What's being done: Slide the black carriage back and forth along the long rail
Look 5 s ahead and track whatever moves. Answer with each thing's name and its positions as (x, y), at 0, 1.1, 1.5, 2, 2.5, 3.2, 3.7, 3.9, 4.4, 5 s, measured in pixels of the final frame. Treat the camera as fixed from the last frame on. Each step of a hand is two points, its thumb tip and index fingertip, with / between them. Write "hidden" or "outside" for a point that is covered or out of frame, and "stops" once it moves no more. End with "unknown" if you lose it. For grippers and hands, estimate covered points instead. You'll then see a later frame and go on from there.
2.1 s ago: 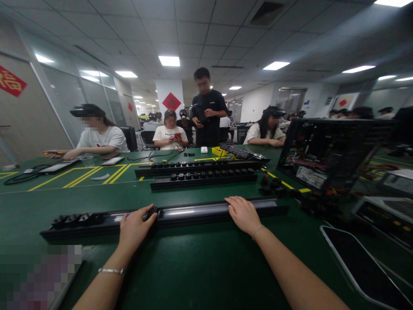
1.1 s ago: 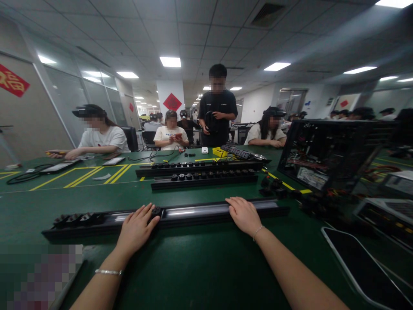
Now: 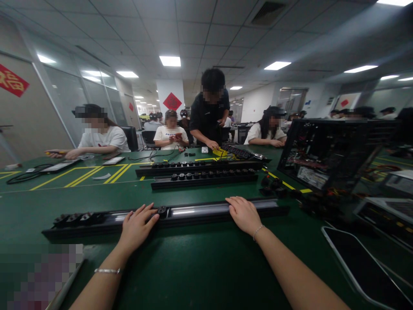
small black carriage: (163, 211) (167, 211) (167, 210) (171, 210) (174, 210) (177, 210) (177, 210) (180, 210) (183, 209) (185, 210)
left hand: (157, 215)/(158, 212) (159, 219)/(162, 212) (159, 219)/(161, 212) (163, 221)/(166, 213) (166, 224)/(169, 212) (168, 228)/(171, 213) (174, 230)/(174, 212) (175, 230)/(176, 212) stops

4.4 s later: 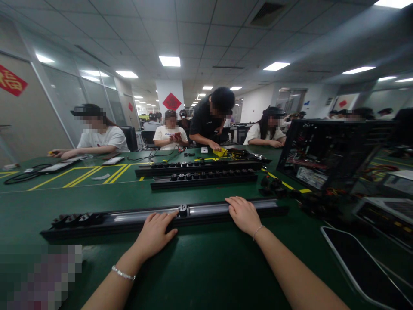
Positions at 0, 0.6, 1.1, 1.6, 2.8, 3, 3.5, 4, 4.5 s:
small black carriage: (183, 209) (185, 210) (185, 209) (188, 208) (193, 209) (194, 208) (196, 208) (199, 207) (202, 207)
right hand: (231, 206)/(225, 200) (207, 222)/(197, 210) (198, 225)/(188, 215) (199, 223)/(190, 215) (205, 221)/(196, 215) (205, 221)/(197, 215) (207, 221)/(200, 217) (209, 220)/(203, 217) (211, 219)/(206, 216)

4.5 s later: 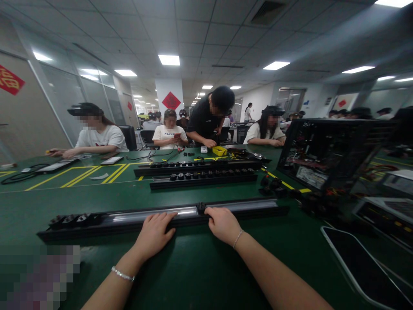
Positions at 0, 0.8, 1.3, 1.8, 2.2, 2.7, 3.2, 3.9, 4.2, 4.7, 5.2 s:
small black carriage: (201, 208) (204, 207) (205, 207) (207, 207) (208, 207) (213, 206) (215, 206) (218, 207) (218, 207) (220, 206) (222, 206)
right hand: (211, 219)/(205, 216) (217, 219)/(207, 215) (218, 219)/(209, 215) (221, 220)/(211, 214) (221, 219)/(212, 214) (224, 219)/(218, 214) (225, 219)/(219, 214) (232, 218)/(223, 213) (232, 218)/(223, 213) (233, 217)/(224, 213) (235, 218)/(227, 214)

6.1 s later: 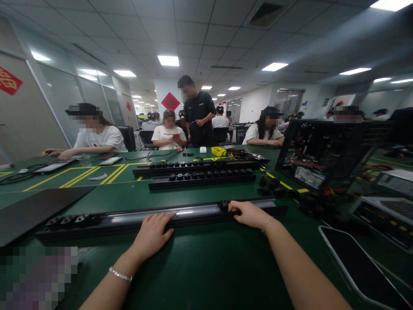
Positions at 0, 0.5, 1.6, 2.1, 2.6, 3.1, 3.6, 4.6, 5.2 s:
small black carriage: (225, 205) (228, 205) (229, 203) (232, 203) (234, 202) (239, 201) (239, 202) (246, 201) (248, 202)
right hand: (237, 217)/(230, 213) (238, 216)/(234, 214) (223, 205)/(229, 196) (227, 205)/(230, 194) (228, 205)/(235, 195) (232, 204)/(236, 194) (235, 202)/(237, 195) (242, 203)/(245, 194) (244, 203)/(248, 192)

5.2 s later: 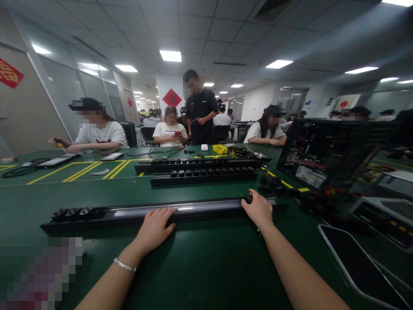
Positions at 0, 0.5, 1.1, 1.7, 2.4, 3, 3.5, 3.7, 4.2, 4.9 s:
small black carriage: (248, 199) (251, 198) (254, 198) (256, 198) (258, 197) (260, 197) (262, 197) (263, 197) stops
right hand: (245, 200)/(249, 190) (247, 199)/(252, 191) (249, 199)/(255, 191) (250, 198)/(257, 191) (254, 199)/(259, 190) (255, 198)/(261, 190) (257, 198)/(263, 192) (258, 198)/(264, 192) (259, 198)/(265, 192) (262, 198)/(266, 192)

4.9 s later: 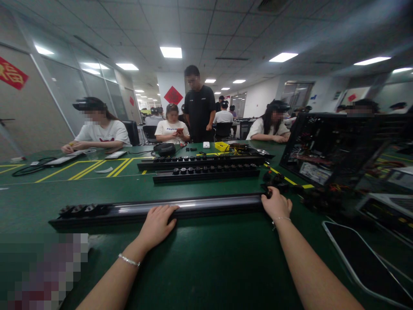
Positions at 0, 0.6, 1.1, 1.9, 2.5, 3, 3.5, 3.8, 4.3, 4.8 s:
small black carriage: (268, 194) (273, 194) (275, 193) (276, 193) (279, 193) (282, 193) (284, 193) (286, 192) (289, 192) (291, 194)
right hand: (264, 195)/(268, 188) (265, 194)/(276, 190) (267, 194)/(278, 189) (269, 194)/(279, 189) (272, 194)/(279, 190) (275, 193)/(283, 190) (277, 193)/(285, 190) (279, 192)/(290, 188) (280, 193)/(291, 190) (283, 193)/(290, 192)

